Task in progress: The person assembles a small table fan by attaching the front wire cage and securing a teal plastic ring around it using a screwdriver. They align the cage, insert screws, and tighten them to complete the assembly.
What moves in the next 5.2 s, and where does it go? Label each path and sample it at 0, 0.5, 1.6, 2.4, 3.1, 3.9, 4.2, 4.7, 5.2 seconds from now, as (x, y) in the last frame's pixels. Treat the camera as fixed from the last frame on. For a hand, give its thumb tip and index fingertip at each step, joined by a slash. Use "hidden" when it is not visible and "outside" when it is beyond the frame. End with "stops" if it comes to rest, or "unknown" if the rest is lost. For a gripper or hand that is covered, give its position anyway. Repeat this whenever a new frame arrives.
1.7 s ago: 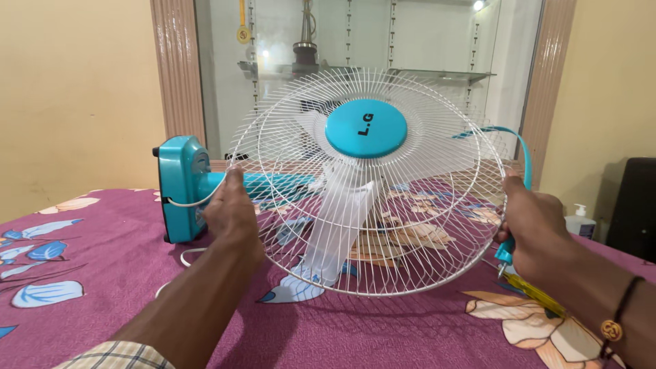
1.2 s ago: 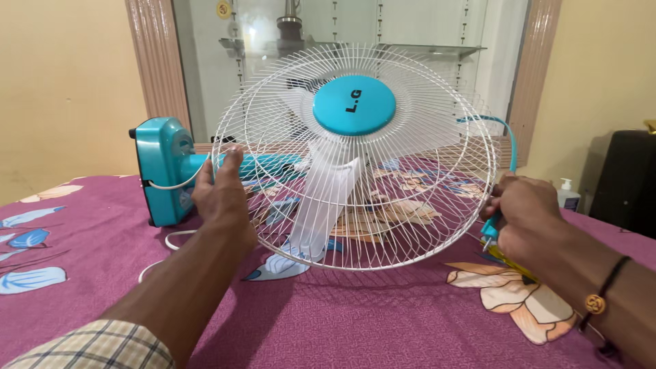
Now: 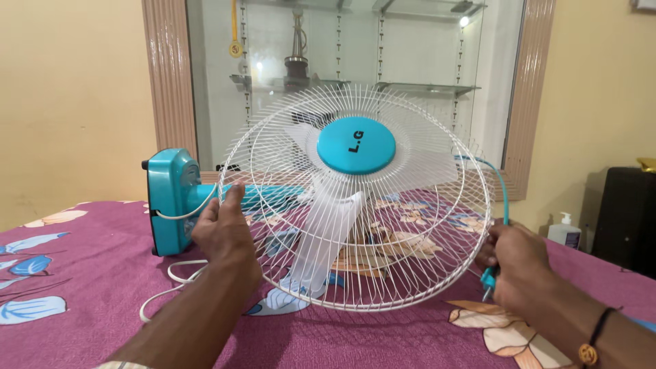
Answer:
teal plastic ring: (495, 170) (469, 151) (446, 119) (431, 111) (384, 83) (435, 127) (384, 47) (434, 127) (393, 76)
left hand: (238, 187)/(217, 200) (237, 187)/(218, 200) (235, 185)/(215, 197) (229, 183)/(235, 194) (225, 187)/(228, 199) (225, 211)/(227, 217) (249, 213)/(215, 228) (250, 207)/(227, 235) (237, 211)/(249, 228)
right hand: (490, 228)/(489, 229) (487, 222)/(478, 230) (493, 220)/(488, 212) (489, 220)/(480, 210) (489, 222)/(478, 212) (494, 234)/(491, 224) (497, 233)/(493, 224) (496, 235)/(495, 228) (498, 228)/(493, 223)

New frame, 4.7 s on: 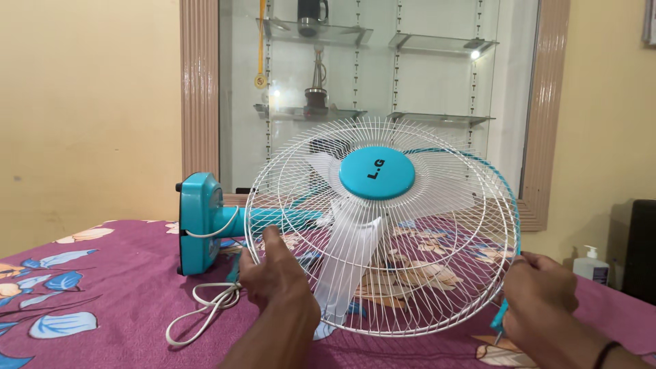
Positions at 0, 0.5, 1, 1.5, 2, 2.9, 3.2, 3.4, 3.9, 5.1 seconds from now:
white wire front fan cage with teal hub: (379, 223) (380, 221) (374, 222) (375, 221) (372, 222) (379, 242) (374, 234) stops
teal plastic ring: (451, 152) (411, 101) (435, 138) (489, 245) (452, 232) (532, 239) (535, 235) (543, 225) (522, 229) (493, 187)
yellow screwdriver: hidden hidden hidden (543, 328) (543, 328) (543, 328) (543, 328) (543, 328) hidden (577, 246)
left hand: (271, 228)/(246, 254) (259, 232)/(268, 248) (271, 232)/(256, 244) (270, 232)/(267, 241) (266, 234)/(260, 247) (262, 236)/(234, 258) (287, 227)/(246, 221) (405, 256)/(386, 220) (417, 252)/(423, 231) (320, 183)/(335, 185)
right hand: (517, 263)/(515, 255) (518, 256)/(513, 250) (511, 253)/(503, 247) (512, 254)/(501, 247) (522, 254)/(509, 259) (542, 257)/(536, 266) (544, 255)/(537, 266) (544, 254)/(541, 265) (480, 220)/(476, 234) (567, 262)/(575, 268)

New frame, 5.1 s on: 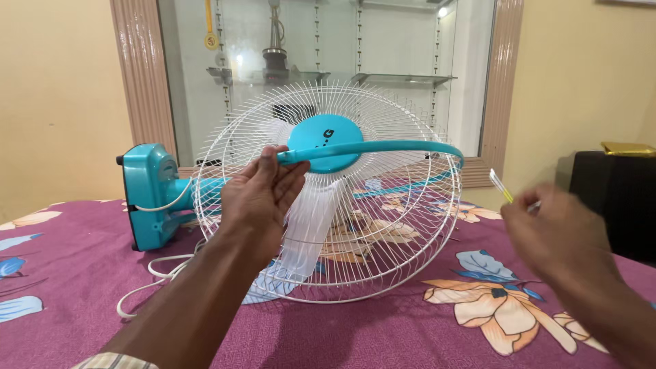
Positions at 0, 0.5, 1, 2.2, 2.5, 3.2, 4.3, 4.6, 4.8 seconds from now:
teal plastic ring: (436, 147) (426, 154) (420, 142) (280, 169) (286, 171) (437, 172) (432, 154) (439, 189) (444, 198)
yellow screwdriver: (508, 196) (291, 179) (277, 186) (277, 177) (267, 169) (259, 168) (254, 167) (260, 170) (262, 173)
left hand: (269, 151)/(287, 153) (245, 162)/(263, 162) (236, 168)/(257, 165) (244, 164)/(264, 162) (251, 166)/(267, 163) (251, 164)/(266, 162) (244, 162)/(263, 160) (247, 163)/(265, 164) (250, 165)/(267, 165)
right hand: (504, 213)/(512, 218) (318, 179)/(304, 183) (300, 175)/(285, 179) (293, 164)/(306, 177) (290, 158)/(301, 171) (299, 161)/(288, 159) (290, 171)/(295, 173) (289, 175)/(303, 181) (287, 173)/(299, 180)

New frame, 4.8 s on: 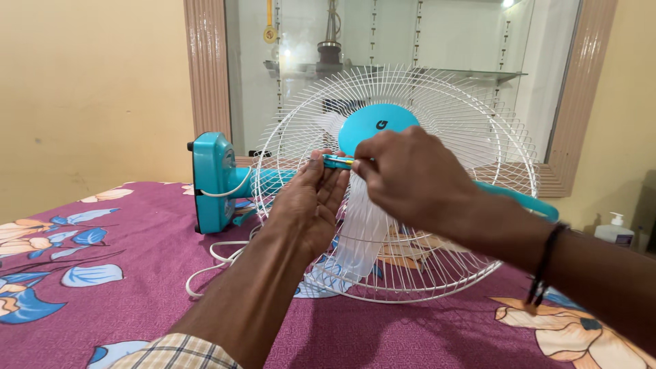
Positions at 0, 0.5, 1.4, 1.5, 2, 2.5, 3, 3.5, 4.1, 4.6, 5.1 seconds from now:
teal plastic ring: (528, 202) (344, 168) (510, 223) (512, 221) (336, 159) (338, 157) (345, 165) (339, 159) (526, 229) (480, 261) (333, 159)
yellow screwdriver: (352, 162) (357, 168) (367, 168) (364, 162) (347, 163) (365, 180) (351, 159) (359, 173) (350, 159) (358, 170) (344, 167)
left hand: (315, 154)/(330, 155) (315, 155)/(332, 155) (308, 146)/(323, 141) (308, 148)/(324, 141) (310, 144)/(328, 146) (313, 145)/(332, 142) (311, 150)/(325, 145) stops
right hand: (358, 164)/(367, 173) (364, 156)/(363, 184) (352, 174)/(362, 166) (353, 169)/(361, 155) (350, 162)/(361, 168) (346, 171)/(355, 177) (360, 161)/(371, 170) (363, 155)/(359, 172) (357, 159)/(365, 169) (363, 159)/(349, 178) (349, 164)/(364, 183)

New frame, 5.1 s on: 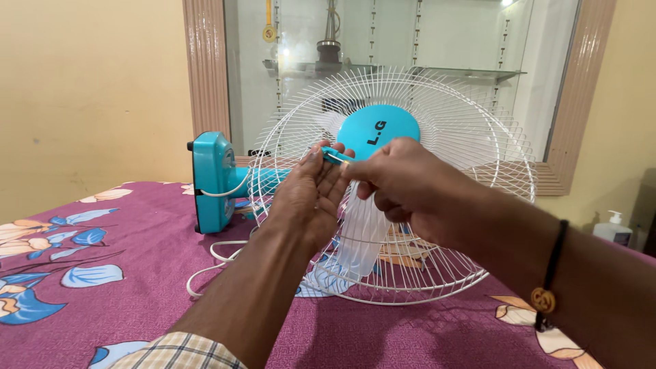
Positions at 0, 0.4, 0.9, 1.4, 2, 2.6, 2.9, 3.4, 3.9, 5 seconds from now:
teal plastic ring: (334, 156) (524, 195) (536, 221) (350, 158) (372, 171) (558, 227) (370, 164) (546, 202) (358, 164) (537, 219)
yellow screwdriver: (345, 163) (363, 161) (352, 161) (377, 172) (376, 150) (367, 162) (384, 191) (380, 158) (390, 160) (381, 161)
left hand: (313, 150)/(327, 143) (312, 147)/(328, 143) (317, 145)/(330, 149) (321, 146)/(340, 143) (323, 147)/(341, 150) (323, 147)/(338, 147) (324, 147)/(341, 147) (327, 150)/(340, 150) stops
right hand: (350, 160)/(365, 179) (357, 166)/(364, 159) (358, 169)/(365, 171) (375, 157)/(376, 180) (386, 158)/(393, 163) (383, 167)/(385, 169) (372, 178)/(371, 205) (395, 169)/(399, 168) (376, 160)/(387, 164) (393, 162)/(388, 152)

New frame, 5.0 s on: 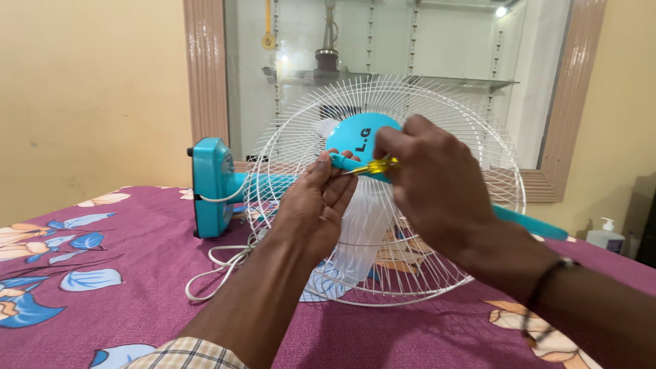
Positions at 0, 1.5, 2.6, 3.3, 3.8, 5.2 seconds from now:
teal plastic ring: (528, 223) (537, 190) (367, 167) (530, 212) (367, 172) (536, 173)
yellow screwdriver: (377, 166) (369, 159) (382, 178) (380, 164) (372, 185) (378, 179)
right hand: (388, 167)/(384, 158) (378, 161)/(383, 171) (383, 174)/(385, 197) (385, 171)/(390, 159) (381, 190)/(378, 213) (383, 177)/(387, 195)

